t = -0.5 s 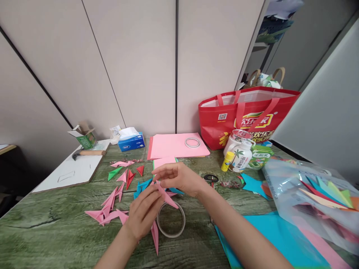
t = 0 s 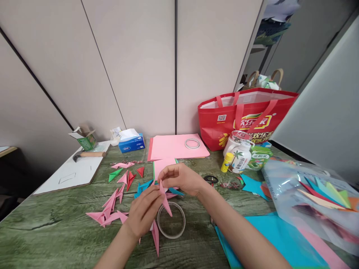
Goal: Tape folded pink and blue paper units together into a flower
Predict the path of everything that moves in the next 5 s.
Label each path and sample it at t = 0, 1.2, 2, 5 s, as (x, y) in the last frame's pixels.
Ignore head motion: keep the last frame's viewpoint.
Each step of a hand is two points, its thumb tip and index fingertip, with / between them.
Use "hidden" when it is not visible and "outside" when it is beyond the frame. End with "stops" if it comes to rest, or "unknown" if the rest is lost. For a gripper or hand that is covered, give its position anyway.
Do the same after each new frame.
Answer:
joined pink folded paper units: (164, 197) (162, 193) (162, 192) (150, 204)
left hand: (156, 203)/(166, 198) (166, 197)/(164, 203) (165, 197)/(163, 204) (142, 185)/(141, 179)
right hand: (162, 187)/(160, 181) (163, 199)/(168, 201) (167, 203)/(164, 199) outside/(186, 265)

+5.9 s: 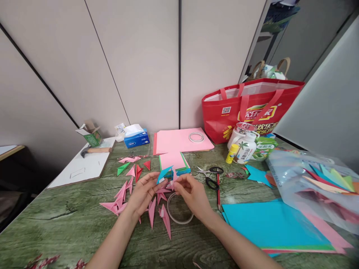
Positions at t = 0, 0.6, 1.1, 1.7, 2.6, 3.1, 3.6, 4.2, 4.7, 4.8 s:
blue folded paper unit: (164, 175) (170, 181) (172, 181) (174, 185) (175, 187) (176, 187) stops
left hand: (158, 179)/(159, 175) (169, 187)/(171, 179) (171, 187)/(173, 181) (174, 188)/(173, 184) (175, 195)/(180, 182) (175, 195)/(180, 184) (174, 191)/(177, 177) (178, 194)/(176, 187) (179, 194)/(176, 180) (177, 194)/(177, 179)
right hand: (175, 183)/(178, 182) (174, 190)/(171, 186) (177, 193)/(171, 192) (177, 192)/(172, 194) (177, 194)/(173, 196) (176, 195)/(172, 196) (179, 189)/(175, 190) (178, 190)/(180, 191) stops

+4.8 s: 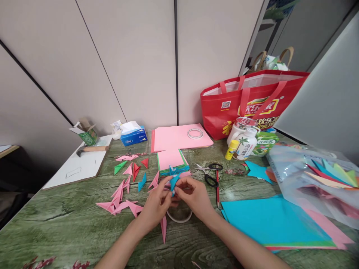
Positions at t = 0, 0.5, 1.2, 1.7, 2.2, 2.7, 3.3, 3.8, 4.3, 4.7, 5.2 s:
left hand: (175, 193)/(175, 177) (172, 194)/(172, 176) (172, 193)/(170, 174) (170, 191)/(169, 172) (171, 196)/(171, 175) (167, 189)/(164, 170) (171, 196)/(169, 173) (171, 196)/(170, 173) (171, 197)/(169, 174) (170, 195)/(168, 172) (165, 189)/(163, 169)
right hand: (176, 189)/(176, 189) (175, 192)/(175, 193) (175, 192)/(174, 194) (174, 194)/(173, 192) (176, 192)/(174, 196) (179, 187)/(178, 189) (176, 191)/(174, 193) (177, 191)/(175, 193) (176, 192)/(175, 195) (177, 192)/(175, 196) (176, 186)/(177, 182)

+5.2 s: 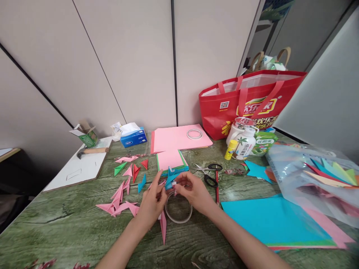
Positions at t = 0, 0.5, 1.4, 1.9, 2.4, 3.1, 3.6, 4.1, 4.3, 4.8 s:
blue folded paper unit: (170, 180) (170, 185) (165, 181) (167, 183) (171, 187) (162, 180) (161, 180) (165, 184) stops
pink folded paper unit: (177, 188) (177, 188) (177, 188) (177, 188) (178, 188) (178, 187) (181, 176) (179, 183) (179, 182) (181, 181)
left hand: (164, 190)/(163, 170) (171, 191)/(173, 182) (159, 181)/(160, 177) (163, 185)/(166, 179) (172, 191)/(170, 186) (160, 181)/(158, 178) (160, 181)/(160, 178) (165, 185)/(166, 182) stops
right hand: (176, 187)/(177, 182) (174, 187)/(176, 190) (185, 179)/(187, 180) (174, 194)/(171, 184) (172, 196)/(171, 185) (186, 188)/(180, 189) (180, 184)/(181, 174) (177, 194)/(170, 181) (177, 188)/(172, 188) (180, 182)/(178, 177)

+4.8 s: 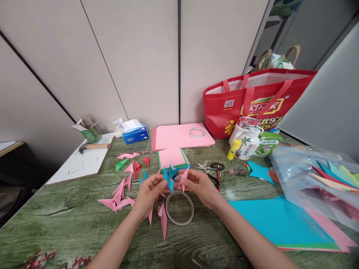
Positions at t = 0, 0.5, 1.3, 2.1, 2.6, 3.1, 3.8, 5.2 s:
pink folded paper unit: (183, 179) (179, 178) (175, 179) stops
right hand: (182, 179)/(179, 175) (177, 186)/(177, 179) (173, 190)/(172, 181) (172, 191)/(172, 184) (173, 193)/(174, 188) (172, 195)/(175, 186) (172, 196)/(176, 188) (172, 192)/(177, 188)

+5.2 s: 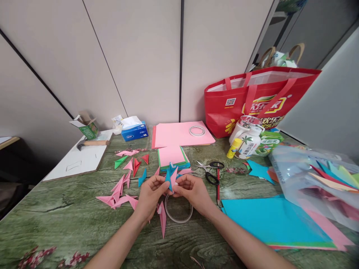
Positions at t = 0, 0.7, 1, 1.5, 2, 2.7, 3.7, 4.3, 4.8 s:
blue folded paper unit: (169, 180) (169, 180) (167, 182) (168, 197) (167, 199) (165, 194) (164, 180) stops
pink folded paper unit: (173, 179) (174, 180) (173, 182) (177, 195) (174, 200) (173, 194) (170, 179) stops
left hand: (172, 184)/(167, 184) (173, 185)/(169, 187) (176, 188)/(173, 191) (169, 192)/(175, 193) (166, 196)/(173, 197) (169, 193)/(174, 189) (173, 185)/(171, 188) (176, 187)/(169, 194) (176, 186)/(172, 191)
right hand: (172, 190)/(177, 186) (172, 190)/(178, 183) (172, 192)/(177, 190) (177, 191)/(174, 190) (182, 193)/(174, 192) (178, 191)/(172, 190) (177, 186)/(174, 184) stops

